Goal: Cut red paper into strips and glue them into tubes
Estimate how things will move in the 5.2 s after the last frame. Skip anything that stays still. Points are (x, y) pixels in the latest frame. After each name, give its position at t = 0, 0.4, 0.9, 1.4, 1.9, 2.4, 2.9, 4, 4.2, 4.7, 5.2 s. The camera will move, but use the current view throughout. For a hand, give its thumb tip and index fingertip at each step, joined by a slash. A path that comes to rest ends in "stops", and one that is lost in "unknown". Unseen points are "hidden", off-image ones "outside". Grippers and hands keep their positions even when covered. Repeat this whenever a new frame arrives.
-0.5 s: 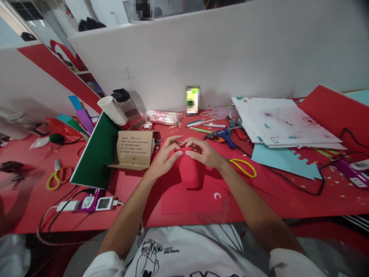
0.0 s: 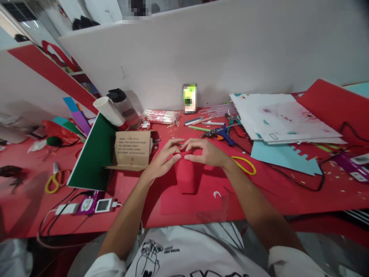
red paper sheet: (186, 172) (186, 172) (186, 175) (181, 174) (175, 176) (182, 157) (183, 157) (180, 157) (180, 157) (179, 149) (181, 150)
left hand: (182, 155)/(181, 160) (182, 156)/(180, 159) (178, 156)/(179, 160) (177, 154)/(178, 159) (176, 154)/(177, 158) (186, 154)/(184, 143) (182, 150)/(184, 145) (185, 160)/(181, 138) (187, 159)/(185, 142) (176, 145)/(170, 137) (169, 142)/(161, 129)
right hand: (185, 158)/(187, 157) (185, 158)/(188, 158) (186, 161)/(190, 160) (184, 160)/(187, 160) (182, 161)/(185, 162) (192, 146)/(194, 147) (194, 145)/(197, 146) (189, 147)/(191, 148) (190, 145)/(190, 146) (188, 145)/(188, 134) (193, 146)/(190, 135)

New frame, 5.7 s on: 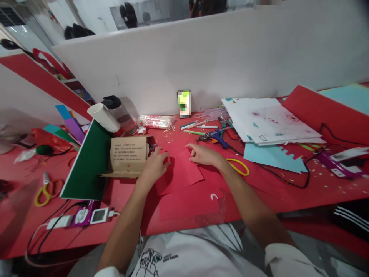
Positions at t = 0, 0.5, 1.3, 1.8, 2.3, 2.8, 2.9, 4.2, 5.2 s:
blue hot glue gun: (216, 135) (216, 135) (221, 118) (190, 132) (204, 142) (195, 150) (197, 148) (201, 149) (198, 153)
left hand: (169, 162)/(171, 158) (166, 164)/(177, 160) (160, 163)/(173, 158) (166, 162)/(172, 158) (173, 165)/(174, 159) stops
right hand: (191, 159)/(184, 149) (201, 146)/(202, 140) (219, 126)/(219, 125) (189, 144)/(191, 143) (200, 146)/(201, 147) (191, 152)/(193, 155) (191, 151)/(193, 154) (194, 151)/(201, 157) (192, 155)/(198, 159)

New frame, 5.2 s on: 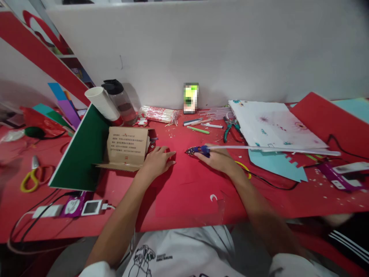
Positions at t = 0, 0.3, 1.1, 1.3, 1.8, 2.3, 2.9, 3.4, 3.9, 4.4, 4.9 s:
blue hot glue gun: (203, 151) (205, 153) (213, 158) (214, 153) (206, 163) (210, 164) (211, 149) (211, 157) (220, 134) (216, 131) (216, 132)
left hand: (173, 161)/(175, 153) (173, 161)/(175, 153) (173, 161)/(174, 153) (173, 161)/(175, 153) (173, 161)/(175, 153) (173, 161)/(174, 152) (173, 161)/(175, 152) (173, 161)/(175, 153) (165, 155)/(167, 140) (165, 153)/(166, 141) (171, 147)/(169, 148)
right hand: (195, 153)/(200, 158) (198, 156)/(205, 162) (207, 163)/(211, 166) (206, 157)/(210, 161) (200, 169)/(205, 170) (205, 170)/(209, 170) (203, 154)/(209, 158) (205, 164)/(205, 164) (215, 142)/(214, 140) (214, 140)/(219, 137) (214, 136)/(214, 132)

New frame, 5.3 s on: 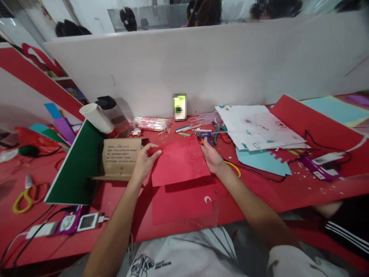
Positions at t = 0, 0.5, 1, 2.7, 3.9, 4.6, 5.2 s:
left hand: (162, 151)/(158, 150) (157, 146)/(153, 140) (157, 148)/(164, 140) (164, 151)/(165, 143) (163, 149)/(156, 138) (170, 153)/(160, 138) (171, 155)/(169, 147)
right hand: (203, 138)/(185, 144) (196, 141)/(179, 144) (197, 143)/(180, 144) (193, 145)/(180, 145) (191, 148)/(178, 147) (186, 152)/(168, 154) (183, 156)/(182, 142)

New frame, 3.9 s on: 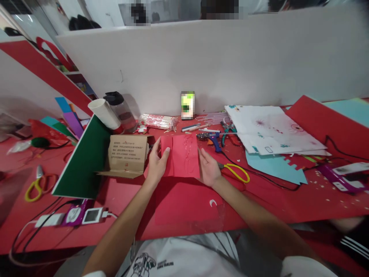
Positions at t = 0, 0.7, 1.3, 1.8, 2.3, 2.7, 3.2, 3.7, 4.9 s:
red paper sheet: (182, 156) (182, 159) (182, 160) (184, 159) (186, 158) (189, 158) (182, 161) (181, 162) (180, 148)
left hand: (169, 148)/(163, 136) (176, 153)/(166, 136) (177, 155)/(175, 146) (183, 159)/(180, 143) (183, 163)/(184, 144) (184, 166)/(184, 146) (183, 161)/(181, 153) (183, 158)/(180, 157) (163, 142)/(161, 147)
right hand: (198, 148)/(184, 147) (193, 153)/(174, 154) (190, 157)/(189, 142) (196, 154)/(186, 147) (192, 154)/(186, 145) (190, 156)/(188, 143) (180, 166)/(182, 149) (178, 167)/(181, 149) (198, 146)/(199, 142)

